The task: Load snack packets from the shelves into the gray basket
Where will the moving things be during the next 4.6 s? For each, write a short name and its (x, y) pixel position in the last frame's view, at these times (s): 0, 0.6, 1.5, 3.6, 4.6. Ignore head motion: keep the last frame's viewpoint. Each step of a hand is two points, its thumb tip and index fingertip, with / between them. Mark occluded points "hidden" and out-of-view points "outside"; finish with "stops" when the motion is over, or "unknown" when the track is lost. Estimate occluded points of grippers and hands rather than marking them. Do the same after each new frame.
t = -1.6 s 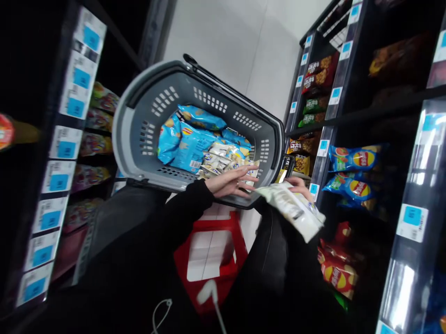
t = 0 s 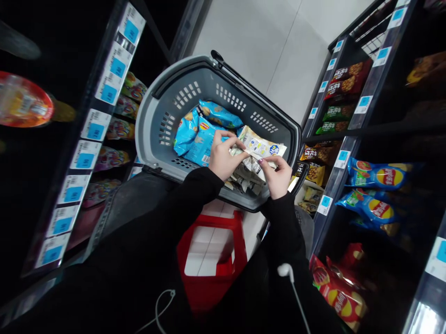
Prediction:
cream snack packet: (259, 153) (263, 158) (253, 171) (250, 176) hidden
left hand: (246, 152)/(243, 148) (256, 161)/(249, 153) (243, 178)/(242, 173) (244, 182)/(247, 173) (252, 158)/(258, 143)
right hand: (262, 159)/(263, 161) (271, 161)/(277, 150) (252, 178)/(256, 174) (306, 194)/(305, 196) (281, 167)/(292, 146)

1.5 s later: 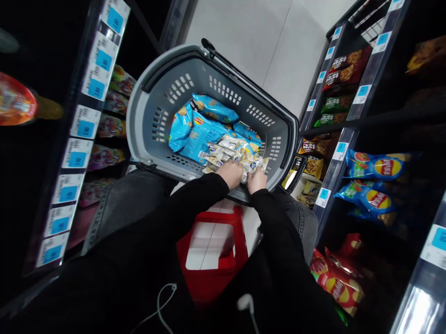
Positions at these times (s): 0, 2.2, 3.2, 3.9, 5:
cream snack packet: hidden hidden (255, 158) (251, 153) (258, 149)
left hand: (239, 173)/(239, 169) (241, 177)/(244, 168) (246, 151)/(253, 136) (245, 154)/(238, 148) (248, 146)/(241, 135)
right hand: (249, 173)/(253, 169) (304, 188)/(303, 189) (277, 160)/(288, 138) (258, 158)/(258, 156) (271, 152)/(282, 142)

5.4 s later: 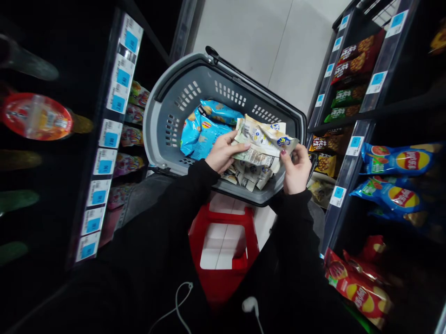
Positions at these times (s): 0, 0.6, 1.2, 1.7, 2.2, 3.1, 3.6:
cream snack packet: (262, 145) (269, 153) (275, 163) (257, 167) (247, 176) stops
cream snack packet: hidden (242, 167) (238, 129) (233, 124) (253, 138) (261, 151) (261, 148)
left hand: (252, 144)/(251, 135) (252, 145)/(254, 156) (236, 128)/(236, 126) (226, 124)/(208, 102) (244, 137)/(242, 123) (249, 147)/(244, 145) (250, 142)/(244, 134)
right hand: (284, 151)/(287, 143) (290, 160)/(286, 161) (276, 164)/(281, 156) (249, 175)/(254, 170) (283, 149)/(277, 155) (267, 159)/(264, 157) (273, 152)/(287, 137)

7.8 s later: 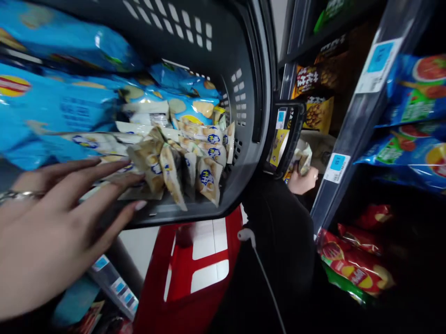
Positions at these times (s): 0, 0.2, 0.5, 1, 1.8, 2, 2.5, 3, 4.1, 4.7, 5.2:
cream snack packet: (302, 157) (353, 206) hidden hidden hidden hidden hidden hidden hidden outside outside
right hand: (298, 164)/(303, 168) (344, 215)/(356, 217) unknown

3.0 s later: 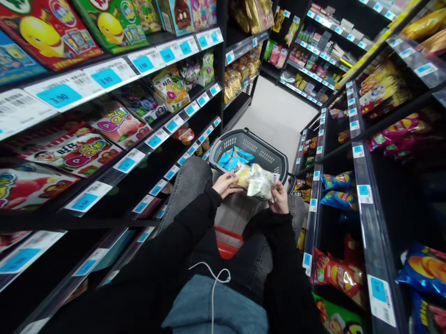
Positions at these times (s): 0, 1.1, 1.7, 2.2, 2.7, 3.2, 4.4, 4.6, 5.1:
cream snack packet: (261, 183) (251, 189) (246, 189) (246, 188) (248, 185) (251, 183) (265, 186) (265, 184) hidden
cream snack packet: (243, 177) (241, 174) (236, 175) (236, 172) (236, 169) (237, 175) (234, 173) (237, 171) (249, 178)
left hand: (241, 178)/(236, 176) (246, 188)/(247, 179) (243, 188)/(237, 184) (243, 186)/(240, 182) (244, 185)/(238, 181) (244, 183)/(241, 183) (233, 172)/(227, 164) (236, 174)/(222, 159) (244, 182)/(238, 163)
right hand: (271, 188)/(272, 186) (258, 191)/(257, 187) (255, 193)/(251, 189) (254, 192)/(251, 188) (254, 188)/(257, 186) (258, 187)/(262, 180) (268, 178)/(270, 180) (270, 180)/(276, 179) (260, 180)/(265, 173)

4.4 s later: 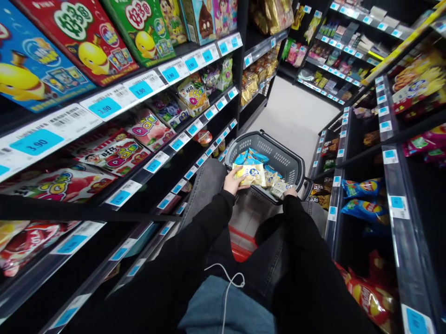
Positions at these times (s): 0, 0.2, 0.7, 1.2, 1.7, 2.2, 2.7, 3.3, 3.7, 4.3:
cream snack packet: (249, 175) (253, 173) (264, 181) (262, 188) (262, 184) (261, 182) (262, 183) (294, 185) (284, 188) (286, 185)
left hand: (248, 175)/(242, 166) (251, 177)/(238, 161) (260, 186)/(254, 166) unknown
right hand: (283, 181)/(285, 183) (285, 184)/(292, 182) (276, 184)/(281, 176) (278, 188)/(277, 188) (272, 187)/(270, 182) (272, 187)/(266, 186) (268, 186)/(274, 177) (295, 187)/(298, 187) (281, 188)/(283, 189) (284, 180)/(289, 182)

